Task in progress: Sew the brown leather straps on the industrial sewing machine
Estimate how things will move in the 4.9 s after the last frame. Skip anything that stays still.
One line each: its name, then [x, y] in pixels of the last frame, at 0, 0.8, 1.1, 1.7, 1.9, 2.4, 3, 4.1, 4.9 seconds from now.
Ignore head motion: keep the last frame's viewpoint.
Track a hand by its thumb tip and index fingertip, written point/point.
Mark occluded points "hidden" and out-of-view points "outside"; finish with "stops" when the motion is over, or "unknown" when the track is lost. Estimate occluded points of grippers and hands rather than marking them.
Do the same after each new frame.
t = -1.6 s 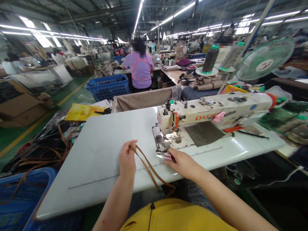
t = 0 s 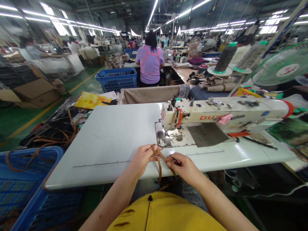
brown leather strap: [160, 164] [161, 167] [161, 167] [161, 167] [161, 168] [161, 168] [161, 169] [154, 173] [156, 170]
pink thread snips: [176, 161] [171, 155] [170, 155] [170, 156] [171, 157] [172, 156] [171, 160] [170, 159] [168, 157]
left hand: [159, 143]/[162, 149] [164, 147]/[164, 149] [165, 147]/[165, 150] [166, 148]/[166, 151] [165, 148]/[166, 151] [165, 147]/[166, 151] [166, 150]/[167, 153] [154, 145]/[156, 145] [154, 145]/[156, 149]
right hand: [168, 162]/[168, 163] [173, 157]/[172, 154] [173, 157]/[172, 155] [172, 159]/[171, 156] [171, 160]/[170, 156] [174, 158]/[172, 154] [171, 161]/[170, 158] [168, 161]/[168, 160] [166, 158]/[168, 157]

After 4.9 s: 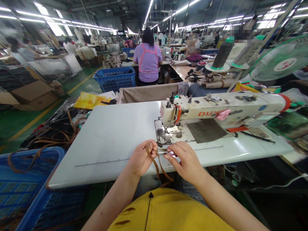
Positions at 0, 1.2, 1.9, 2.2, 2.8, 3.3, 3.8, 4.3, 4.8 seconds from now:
brown leather strap: [157, 166] [158, 166] [157, 166] [159, 168] [162, 170] [169, 167] [161, 156] [177, 166] [197, 177]
pink thread snips: [167, 153] [171, 148] [168, 154] [164, 154] [198, 135] [209, 124] stops
left hand: [154, 142]/[156, 146] [157, 144]/[158, 148] [155, 144]/[155, 147] [158, 146]/[159, 149] [161, 152]/[160, 152] [163, 154]/[161, 153] [172, 153]/[168, 157] [173, 151]/[169, 146] [176, 164]/[181, 149]
right hand: [165, 154]/[168, 154] [173, 149]/[174, 155] [167, 156]/[171, 160] [166, 154]/[170, 159] [200, 138]/[197, 137] [202, 131]/[199, 132] [168, 170]/[163, 163] [193, 178]/[185, 177] [191, 172]/[188, 181]

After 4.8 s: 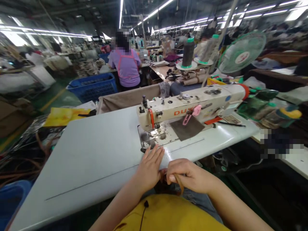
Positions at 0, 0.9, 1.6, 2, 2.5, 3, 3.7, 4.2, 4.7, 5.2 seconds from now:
brown leather strap: [176, 180] [144, 169] [145, 166] [149, 164] [150, 163] stops
left hand: [161, 167]/[165, 150] [139, 152]/[137, 141] [142, 135]/[143, 136] [143, 128]/[145, 128] [146, 129]/[149, 128] [146, 129]/[148, 126] [146, 128]/[148, 126] [146, 128]/[148, 126] [146, 129]/[148, 127] [147, 128]/[148, 124]
right hand: [169, 176]/[169, 185] [153, 173]/[151, 178] [152, 156]/[148, 151] [152, 149]/[148, 143] [153, 147]/[149, 141] [153, 146]/[149, 143] [153, 146]/[149, 142] [153, 146]/[148, 142] [153, 145]/[149, 141] [153, 149]/[150, 145]

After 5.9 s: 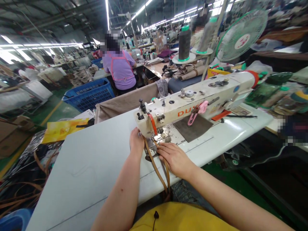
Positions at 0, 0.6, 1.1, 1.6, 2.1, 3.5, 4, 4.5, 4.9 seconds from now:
brown leather strap: [155, 167] [155, 172] [152, 169] [146, 170] [139, 180] [130, 193] stops
left hand: [142, 133]/[143, 130] [138, 132]/[138, 130] [136, 130]/[138, 130] [131, 135]/[130, 135] [124, 153]/[124, 153] [105, 166]/[108, 167] [107, 166]/[111, 166] [103, 166]/[107, 167] [101, 164]/[104, 167]

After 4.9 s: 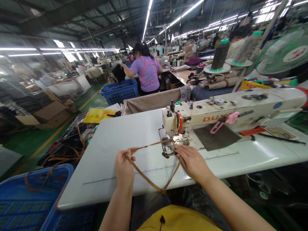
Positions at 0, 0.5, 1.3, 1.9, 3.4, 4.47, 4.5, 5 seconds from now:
brown leather strap: [146, 178] [145, 178] [144, 184] [148, 187] [149, 184] [161, 179] [161, 179] [179, 178]
pink thread snips: [217, 126] [217, 126] [217, 126] [217, 126] [159, 169] [159, 167] [159, 166] [162, 164]
left hand: [129, 148]/[130, 151] [129, 147]/[130, 150] [130, 150]/[133, 155] [144, 167]/[143, 156] [146, 168]/[148, 171] [155, 174]/[156, 177] [154, 174]/[156, 176] [151, 172]/[150, 174]
right hand: [179, 155]/[174, 151] [178, 155]/[174, 151] [181, 155]/[174, 150] [191, 148]/[187, 145] [162, 172]/[164, 173] [161, 170]/[164, 171] [161, 170]/[165, 171] [164, 168]/[167, 169]

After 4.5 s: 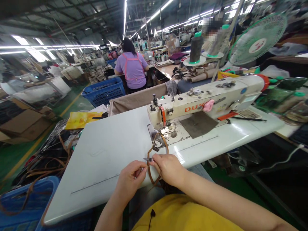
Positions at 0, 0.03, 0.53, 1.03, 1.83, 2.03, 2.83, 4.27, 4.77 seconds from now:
brown leather strap: [150, 170] [150, 170] [167, 166] [167, 166] [167, 166] [167, 164] [167, 162] hidden hidden
pink thread snips: [149, 160] [150, 160] [152, 157] [189, 140] [208, 117] [208, 112] [202, 115] stops
dark grey square mat: [198, 124] [198, 124] [198, 124] [198, 124] [198, 124] [198, 124] [198, 124] [170, 146] [198, 144]
left hand: [145, 168]/[147, 170] [145, 168]/[147, 169] [141, 167]/[141, 168] [116, 161]/[112, 162] [159, 164]/[160, 162] [163, 168]/[165, 164] [165, 177]/[168, 177] unknown
right hand: [151, 162]/[155, 163] [151, 162]/[155, 163] [154, 160]/[157, 161] [192, 142]/[187, 142] [205, 117]/[203, 118] [204, 111]/[203, 112] [201, 115]/[198, 116] [161, 158]/[159, 145] [179, 146]/[186, 135]

